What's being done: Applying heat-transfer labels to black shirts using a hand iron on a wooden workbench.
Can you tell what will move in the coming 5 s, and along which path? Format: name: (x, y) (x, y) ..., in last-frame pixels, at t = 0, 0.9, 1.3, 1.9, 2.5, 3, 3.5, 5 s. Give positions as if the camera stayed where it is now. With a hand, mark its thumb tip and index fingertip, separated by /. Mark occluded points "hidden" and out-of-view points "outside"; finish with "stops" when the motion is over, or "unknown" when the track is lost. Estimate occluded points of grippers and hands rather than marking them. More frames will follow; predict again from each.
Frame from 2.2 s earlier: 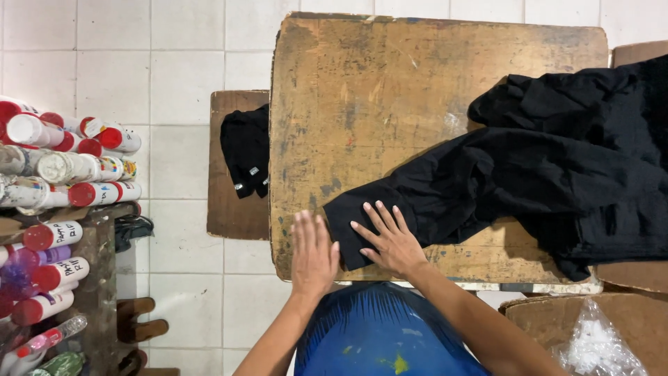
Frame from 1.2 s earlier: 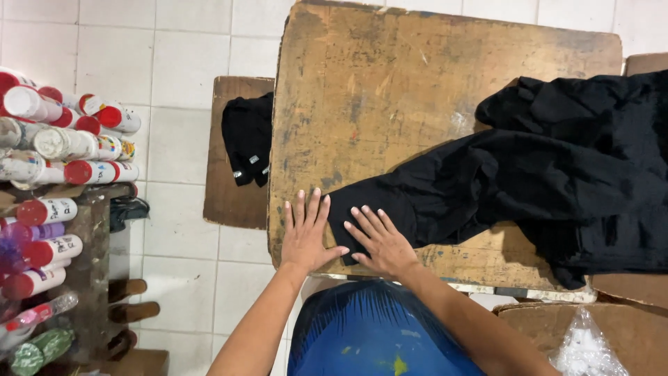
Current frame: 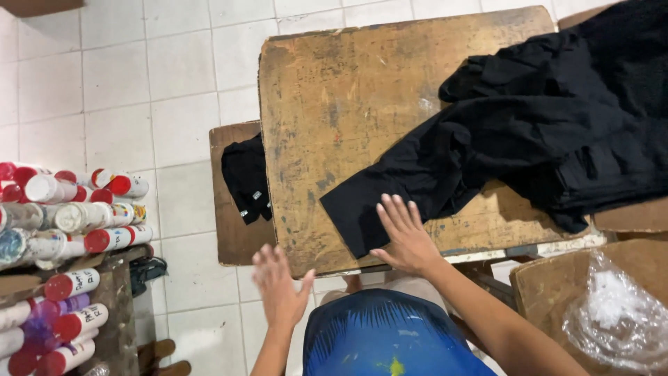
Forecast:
white-lettered heat-transfer label: hidden hidden hidden hidden (600, 327) (407, 237) (360, 212) (362, 210)
left hand: (311, 269)/(276, 247) (389, 290)/(376, 277) (380, 321)/(366, 308) (354, 343)/(342, 333) (391, 318)/(381, 301) (351, 297)/(342, 289) (318, 301)/(311, 298) (335, 271)/(332, 262)
right hand: (371, 251)/(379, 205) (584, 353)/(572, 348) (623, 329)/(623, 323) (621, 334)/(616, 334) (599, 347)/(599, 345) (418, 254)/(418, 252) (377, 224)/(382, 222) (370, 216)/(358, 199)

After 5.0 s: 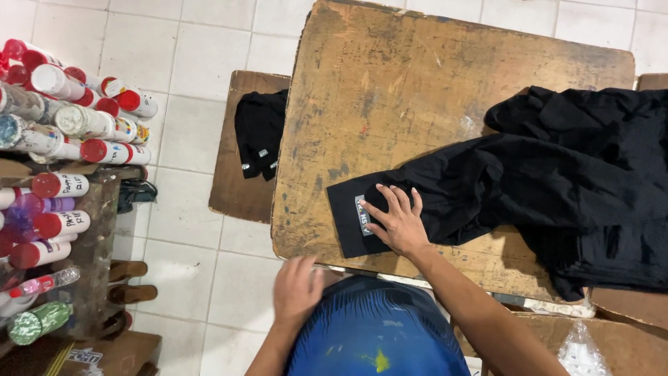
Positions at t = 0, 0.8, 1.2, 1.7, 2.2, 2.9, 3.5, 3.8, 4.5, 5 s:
left hand: (318, 269)/(317, 257) (370, 247)/(352, 210) (371, 247)/(353, 209) (372, 247)/(353, 209) (371, 247)/(354, 209) (371, 247)/(353, 209) (371, 246)/(353, 209) (358, 248)/(339, 211) (319, 262)/(299, 232) (323, 262)/(308, 232)

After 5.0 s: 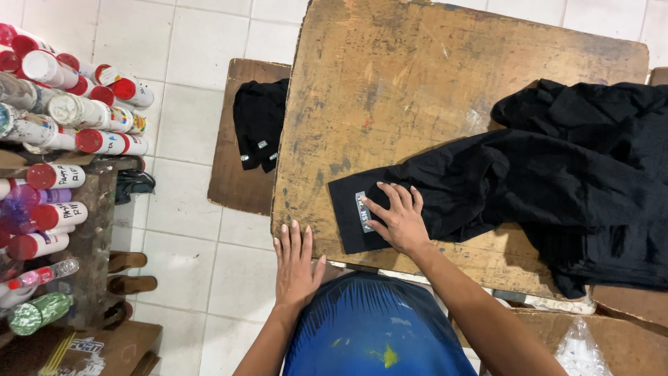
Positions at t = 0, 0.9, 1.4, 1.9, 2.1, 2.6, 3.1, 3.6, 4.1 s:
left hand: (324, 259)/(308, 228) (323, 259)/(308, 228) (323, 259)/(309, 228) (322, 260)/(308, 228) (322, 260)/(308, 228) (323, 260)/(308, 228) (323, 260)/(309, 228) (322, 260)/(308, 229) (283, 248)/(281, 235)

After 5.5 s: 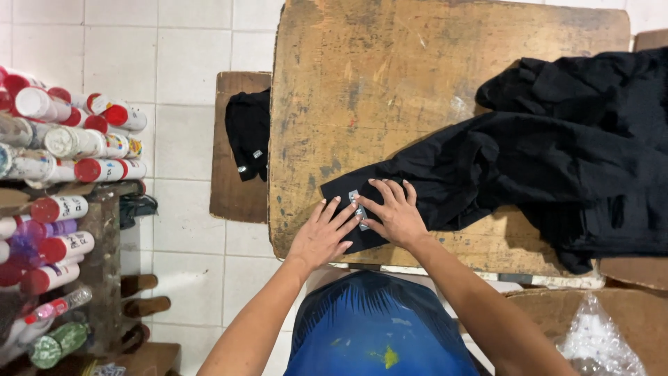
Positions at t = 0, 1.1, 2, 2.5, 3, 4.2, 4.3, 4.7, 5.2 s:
hand iron: hidden outside outside outside (403, 273) (395, 257) (392, 253) (388, 247) (385, 246)
left hand: (350, 244)/(360, 217) (349, 249)/(363, 222) (350, 249)/(360, 221) (353, 253)/(362, 222) (348, 249)/(361, 221) (341, 232)/(352, 202) (341, 232)/(352, 202) (340, 231)/(350, 200) (341, 227)/(350, 197)

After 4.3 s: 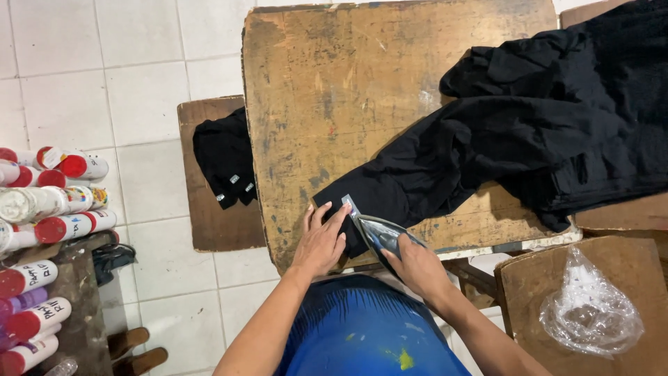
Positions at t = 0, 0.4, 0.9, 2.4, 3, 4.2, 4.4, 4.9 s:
hand iron: (395, 245) (387, 239) (387, 237) (377, 226) (365, 212) (373, 225) (375, 231) (382, 242)
left hand: (342, 236)/(346, 205) (342, 235)/(345, 203) (342, 231)/(344, 201) (337, 231)/(328, 201) stops
right hand: (385, 253)/(402, 256) (378, 247)/(397, 249) (377, 249)/(395, 250) (373, 239)/(390, 240) (366, 232)/(385, 234) (363, 229)/(382, 231) (365, 230)/(384, 231) (374, 246)/(392, 247)

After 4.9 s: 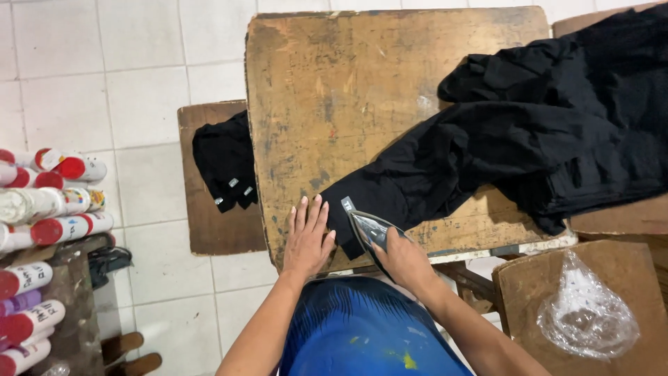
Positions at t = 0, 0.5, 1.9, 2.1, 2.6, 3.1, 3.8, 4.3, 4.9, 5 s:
black long-sleeved shirt: (476, 145) (476, 145) (476, 145) (476, 145) (476, 145) (476, 145) (480, 151) (476, 164) (484, 220) (485, 221)
white-lettered heat-transfer label: (349, 207) (349, 207) (349, 207) (349, 207) (349, 207) (349, 207) (349, 207) (359, 224) (328, 271) (286, 301)
hand iron: (382, 240) (392, 243) outside outside outside outside hidden hidden hidden hidden
left hand: (334, 232)/(327, 204) (333, 232)/(327, 204) (406, 313)/(412, 288) (426, 336)/(429, 311) (369, 280)/(368, 262) (321, 228)/(314, 219) (344, 232)/(321, 212) (347, 245)/(338, 225) (297, 348)/(299, 327) outside
right hand: (373, 247)/(391, 249) (382, 255)/(399, 257) outside outside outside unknown

